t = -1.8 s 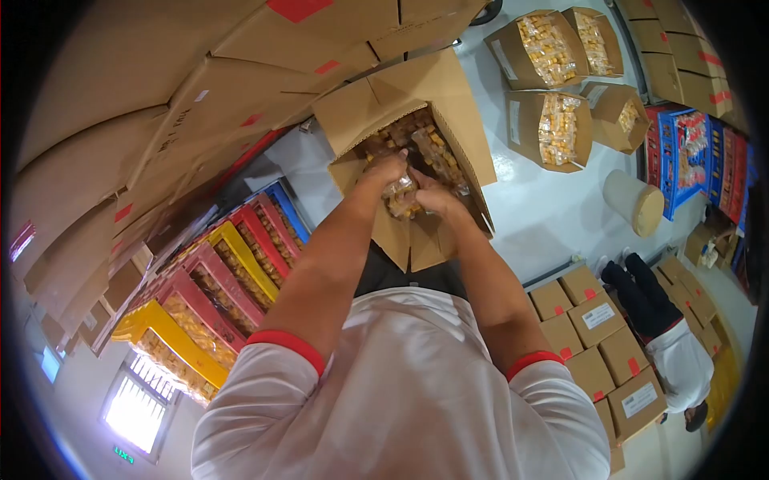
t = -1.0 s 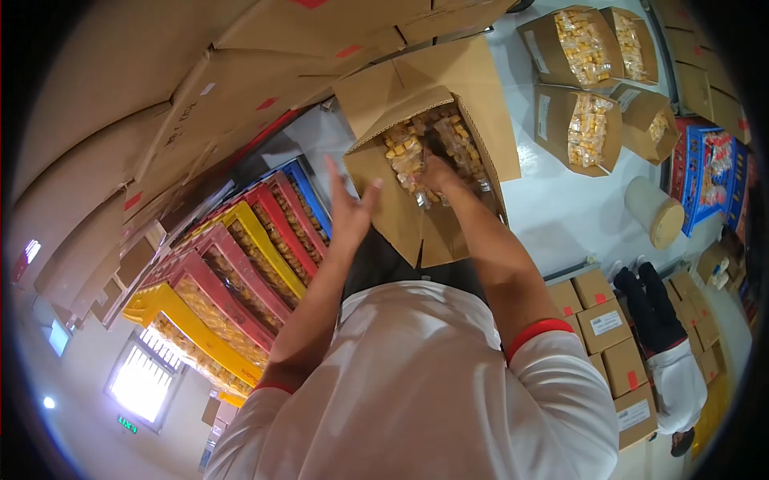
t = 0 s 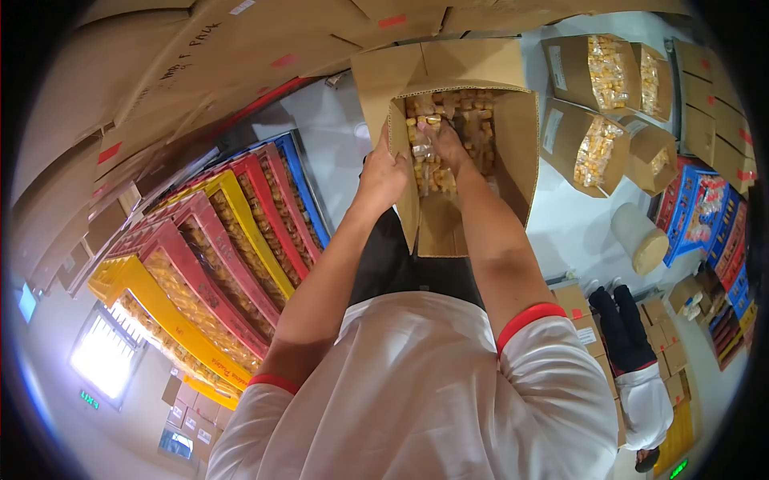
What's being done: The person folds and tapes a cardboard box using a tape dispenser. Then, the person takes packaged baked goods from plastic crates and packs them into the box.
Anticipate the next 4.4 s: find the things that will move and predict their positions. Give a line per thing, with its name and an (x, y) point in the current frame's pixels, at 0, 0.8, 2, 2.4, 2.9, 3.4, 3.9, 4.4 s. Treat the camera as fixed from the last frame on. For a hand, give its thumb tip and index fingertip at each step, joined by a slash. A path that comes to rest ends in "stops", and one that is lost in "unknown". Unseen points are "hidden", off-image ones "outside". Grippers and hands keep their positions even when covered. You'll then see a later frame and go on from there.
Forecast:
open cardboard box: (454, 154) (455, 141) (245, 355) stops
yellow plastic crate: (166, 324) (166, 324) (166, 324) (191, 340) (184, 335) (182, 334) (182, 322) (182, 322)
clear bag of baked sticks: hidden hidden (182, 381) (182, 381) (176, 362) (167, 366) (139, 390) (139, 373)
left hand: (400, 156)/(389, 117) (407, 122)/(400, 104) (189, 403)/(179, 404) (189, 366)/(187, 371) (173, 358)/(174, 358) (165, 367)/(167, 372) (149, 390)/(135, 376) (155, 364)/(143, 363)
right hand: (417, 121)/(436, 122) (444, 96)/(442, 112) (175, 386)/(170, 375) (199, 373)/(192, 369) (198, 371)/(192, 368) (197, 373)/(191, 372) (146, 390)/(130, 371) (152, 370)/(132, 358)

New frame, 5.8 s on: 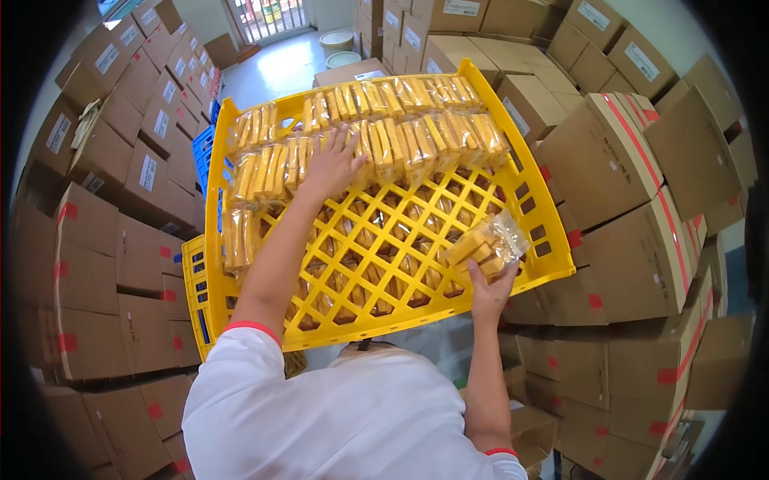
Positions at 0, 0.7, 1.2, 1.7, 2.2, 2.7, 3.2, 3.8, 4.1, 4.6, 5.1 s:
yellow plastic crate: (373, 216) (373, 216) (373, 216) (373, 216) (373, 216) (373, 216) (373, 216) (373, 216) (373, 216) (362, 213) (369, 187)
clear bag of baked sticks: (487, 246) (491, 246) (489, 242) (489, 240) (492, 237) (487, 238) (484, 234) (459, 260) (467, 272) (492, 233) (492, 233)
right hand: (472, 262)/(504, 246) (470, 261)/(495, 248) (468, 260)/(494, 247) (468, 257)/(495, 245) (471, 257)/(496, 245) (470, 258)/(495, 246) (470, 255)/(494, 242) (467, 260)/(458, 230) (456, 270)/(458, 238) (429, 327)/(432, 318) (448, 288)/(452, 266)

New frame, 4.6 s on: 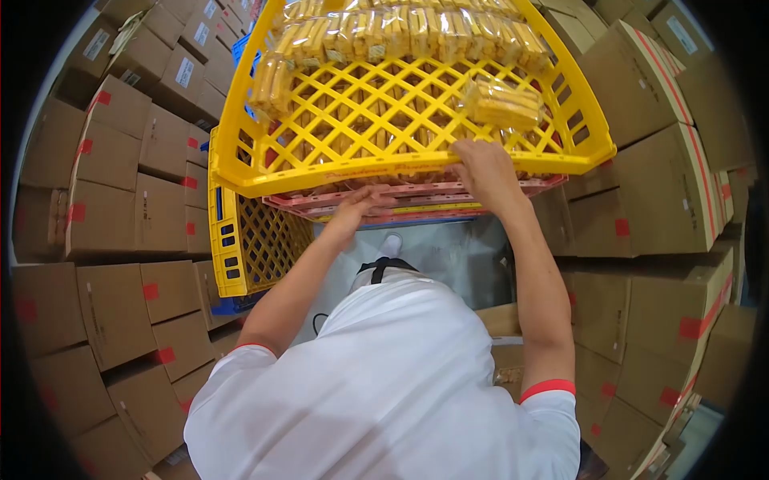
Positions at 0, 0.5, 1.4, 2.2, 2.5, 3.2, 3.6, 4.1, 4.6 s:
yellow plastic crate: (396, 84) (405, 54) (375, 23) (396, 16) (391, 24) (394, 19) (383, 17) (415, 89) (416, 89)
clear bag of baked sticks: hidden hidden hidden hidden hidden hidden hidden (473, 195) (511, 238)
left hand: (377, 196)/(388, 190) (326, 125)/(334, 99) (311, 80)/(332, 46) (300, 33)/(327, 20) (291, 31)/(320, 21) (273, 19)/(310, 12) (271, 15)/(314, 2) (339, 161)/(348, 133) (450, 232)/(444, 196)
right hand: (454, 168)/(458, 156) (475, 87)/(479, 67) (484, 17)/(506, 8) (397, 90)/(401, 89) (388, 45)/(389, 40) (393, 44)/(395, 43) (411, 44)/(411, 43) (499, 210)/(499, 217) (540, 266)/(538, 266)

